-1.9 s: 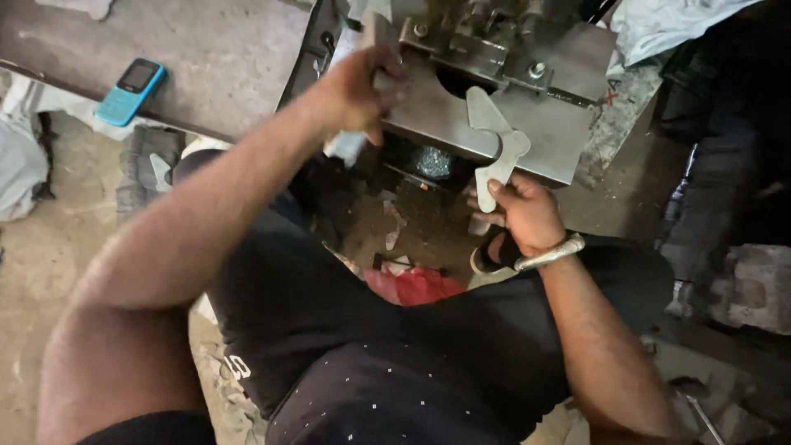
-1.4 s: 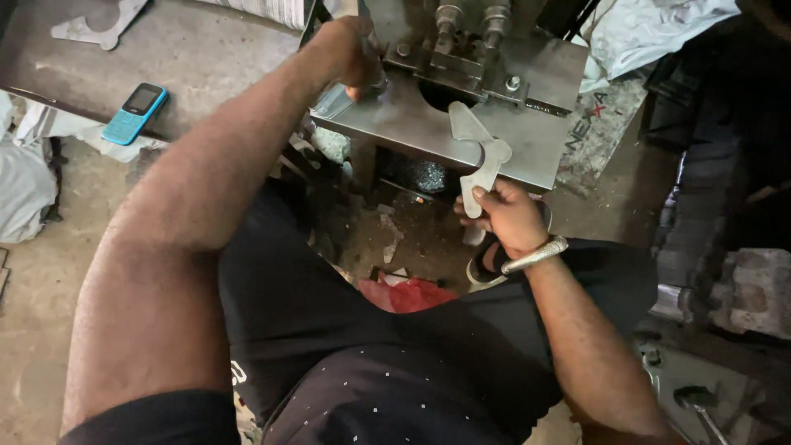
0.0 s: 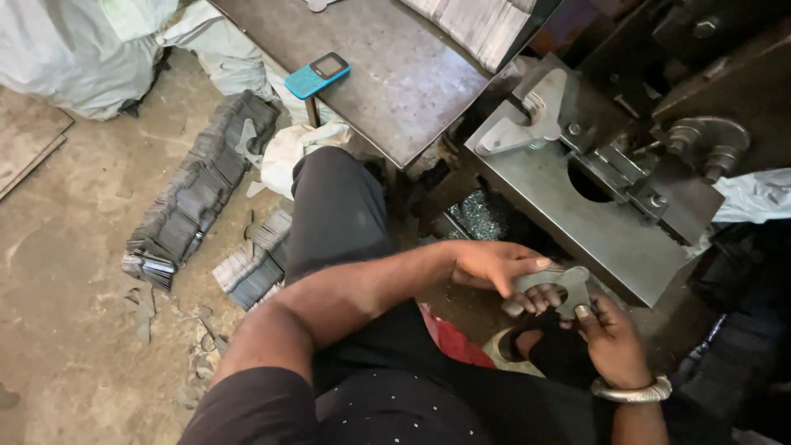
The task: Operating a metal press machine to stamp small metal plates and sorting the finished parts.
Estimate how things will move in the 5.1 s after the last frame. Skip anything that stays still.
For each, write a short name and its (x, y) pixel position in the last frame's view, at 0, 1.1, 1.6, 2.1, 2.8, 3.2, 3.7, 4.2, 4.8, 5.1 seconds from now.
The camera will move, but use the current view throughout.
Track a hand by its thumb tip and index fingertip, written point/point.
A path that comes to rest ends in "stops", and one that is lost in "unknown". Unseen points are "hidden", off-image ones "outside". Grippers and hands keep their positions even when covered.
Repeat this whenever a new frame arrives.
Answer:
flat notched metal plate: (566, 279) (549, 93) (555, 100) (621, 191) (615, 194) (618, 172) (604, 208) (599, 197) (600, 197) (590, 213)
flat notched metal plate: hidden hidden hidden (585, 102) (585, 102) (585, 102) (585, 102) (585, 102) (615, 160) (630, 191)
left hand: (545, 262)/(562, 283) (521, 130)/(532, 102) (523, 126)/(536, 105) (577, 220)/(602, 207) (570, 227)/(601, 204) (568, 229)/(597, 209) (569, 157)/(569, 120) (513, 138)/(526, 113) (559, 193)/(577, 172) (567, 219)/(584, 202)
right hand: (576, 306)/(567, 298) (558, 295)/(569, 281) (550, 298)/(562, 283) (549, 314)/(555, 294) (638, 213)/(636, 198) (602, 229)/(606, 194) (606, 217)/(598, 218) (606, 191)/(595, 197) (606, 193)/(597, 196) (601, 208)/(596, 206)

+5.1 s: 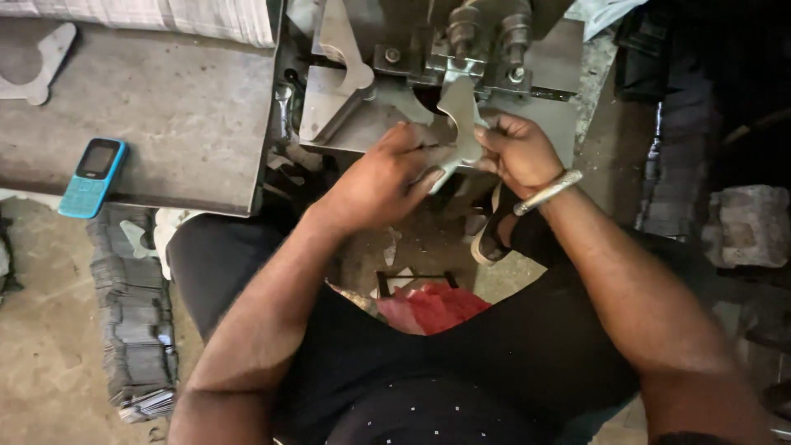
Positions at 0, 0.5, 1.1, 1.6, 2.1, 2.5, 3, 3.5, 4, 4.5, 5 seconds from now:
flat notched metal plate: (472, 146) (572, 107) (565, 103) (558, 99) (558, 99) (558, 99) hidden hidden hidden hidden hidden
flat notched metal plate: (465, 130) (485, 120) (472, 117) (465, 151) (465, 123) (472, 119) (566, 112) (556, 82) stops
flat notched metal plate: (353, 74) (353, 74) (353, 74) (353, 74) (353, 74) (432, 104) (475, 111) (477, 111) (458, 104) (467, 114) (473, 118)
left hand: (438, 178)/(445, 152) (472, 166)/(474, 133) (468, 166)/(470, 131) (404, 133)/(393, 98) (348, 113)/(342, 83) (404, 134)/(407, 100) (466, 160)/(469, 129) (465, 165)/(468, 133) (469, 168)/(464, 135) (356, 103)/(342, 80) (375, 102)/(367, 71)
right hand: (482, 131)/(478, 131) (586, 97)/(582, 95) (536, 115)/(532, 93) (477, 151)/(469, 159) (473, 107)/(466, 117) (480, 111)/(471, 120) (582, 107)/(576, 108) (569, 85)/(580, 71) (480, 164)/(465, 131) (472, 103)/(465, 116) (476, 101)/(467, 113)

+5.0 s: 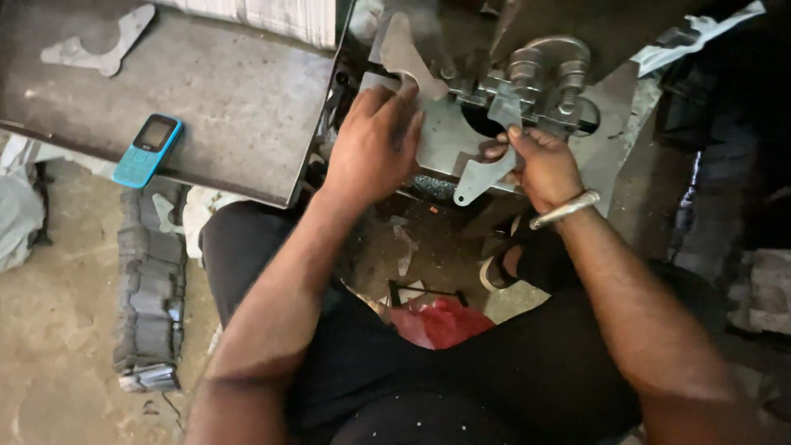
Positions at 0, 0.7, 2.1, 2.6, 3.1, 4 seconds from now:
flat notched metal plate: (509, 146) (603, 144) (606, 134) (606, 134) hidden hidden
flat notched metal plate: (420, 77) (517, 140) (511, 148) (509, 148) (575, 158) (612, 129)
flat notched metal plate: hidden (409, 84) (409, 84) (420, 73) (508, 135) (521, 139)
left hand: (418, 122)/(414, 90) (502, 186)/(503, 157) (399, 121)/(389, 92) (410, 117)/(411, 90) (492, 179)/(499, 152) (503, 184)/(510, 158)
right hand: (515, 130)/(503, 140) (623, 134)/(621, 132) (515, 135)/(504, 146) (516, 135)/(504, 144) (579, 158)/(577, 156) (540, 169)/(538, 135)

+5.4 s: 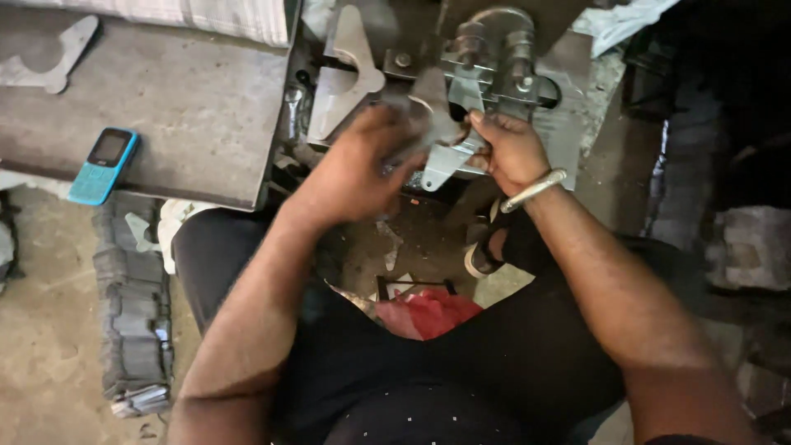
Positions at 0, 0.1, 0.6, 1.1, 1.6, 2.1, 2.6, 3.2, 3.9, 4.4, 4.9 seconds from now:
flat notched metal plate: (467, 133) (463, 158) (565, 106) (556, 93) (556, 93) (556, 93) (556, 93) hidden hidden hidden hidden
flat notched metal plate: (438, 114) (468, 125) (475, 122) (476, 124) (462, 190) (466, 132) (460, 127) (580, 110) (570, 94) stops
flat notched metal plate: (365, 77) (365, 77) (365, 77) (365, 77) (365, 77) (365, 77) (431, 111) (482, 125) (471, 114) (470, 149) (477, 123)
left hand: (412, 151)/(412, 115) (435, 175)/(442, 142) (463, 171)/(465, 139) (464, 174)/(469, 141) (451, 181)/(449, 115) (349, 116)/(339, 87) (406, 148)/(403, 123) (471, 170)/(472, 139) (466, 169)/(470, 138) (377, 111)/(360, 80) (357, 101)/(354, 75)
right hand: (479, 117)/(469, 123) (486, 128)/(480, 129) (573, 91)/(573, 89) (533, 124)/(532, 100) (473, 181)/(463, 163) (471, 110)/(462, 122) (470, 114)/(463, 123) (596, 97)/(594, 97) (504, 151)/(493, 114) (472, 147)/(462, 154) (482, 109)/(472, 118)

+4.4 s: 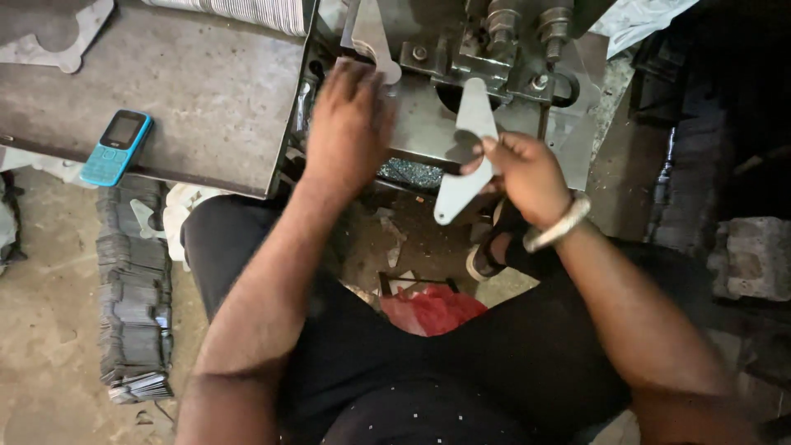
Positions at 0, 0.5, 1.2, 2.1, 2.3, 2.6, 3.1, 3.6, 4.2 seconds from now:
flat notched metal plate: (484, 148) (492, 124) (574, 126) (591, 93) (591, 93) (591, 93) (591, 93) (591, 93) hidden
flat notched metal plate: (381, 56) (381, 56) (493, 110) (501, 119) (481, 101) (497, 142) (490, 118) (490, 148) (596, 99)
flat notched metal plate: hidden hidden (384, 59) (384, 59) (384, 59) (384, 59) (384, 59) (481, 106) (508, 108)
left hand: (395, 106)/(380, 74) (374, 95)/(373, 70) (477, 158)/(481, 130) (484, 166)/(491, 137) (481, 165)/(481, 137) (417, 104)/(405, 76) (370, 101)/(368, 74) (451, 155)/(462, 130) (486, 164)/(492, 130)
right hand: (486, 147)/(476, 153) (498, 111)/(487, 119) (584, 124)/(579, 125) (520, 152)/(514, 109) (494, 156)/(481, 122) (498, 143)/(488, 147) (494, 109)/(484, 120) (509, 130)/(504, 132) (613, 79)/(617, 70)

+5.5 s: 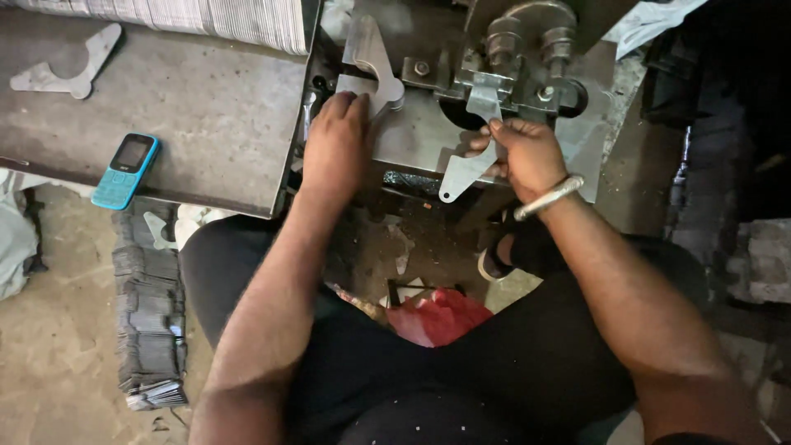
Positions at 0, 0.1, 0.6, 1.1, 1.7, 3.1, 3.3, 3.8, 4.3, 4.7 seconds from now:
flat notched metal plate: (489, 136) (492, 136) (487, 136) (625, 121) (607, 108) (607, 108) (607, 108) hidden hidden hidden
flat notched metal plate: (384, 82) (384, 82) (457, 122) (507, 125) (497, 126) (496, 142) (493, 136) (612, 129) (587, 106) (605, 103)
flat notched metal plate: hidden hidden (386, 81) (386, 81) (386, 81) (386, 81) (387, 76) (496, 137) stops
left hand: (373, 122)/(364, 96) (373, 120)/(366, 93) (438, 174)/(442, 140) (493, 174)/(497, 140) (484, 176)/(487, 143) (377, 118)/(369, 94) (376, 110)/(370, 88) (475, 182)/(486, 155) (487, 178)/(493, 145) (489, 182)/(497, 154)
right hand: (493, 123)/(484, 135) (497, 121)/(486, 132) (495, 124)/(489, 132) (626, 108)/(626, 109) (609, 97)/(622, 76) (502, 123)/(491, 135) (505, 131)/(495, 136) (621, 125)/(614, 127) (607, 86)/(614, 76) (529, 157)/(525, 119)

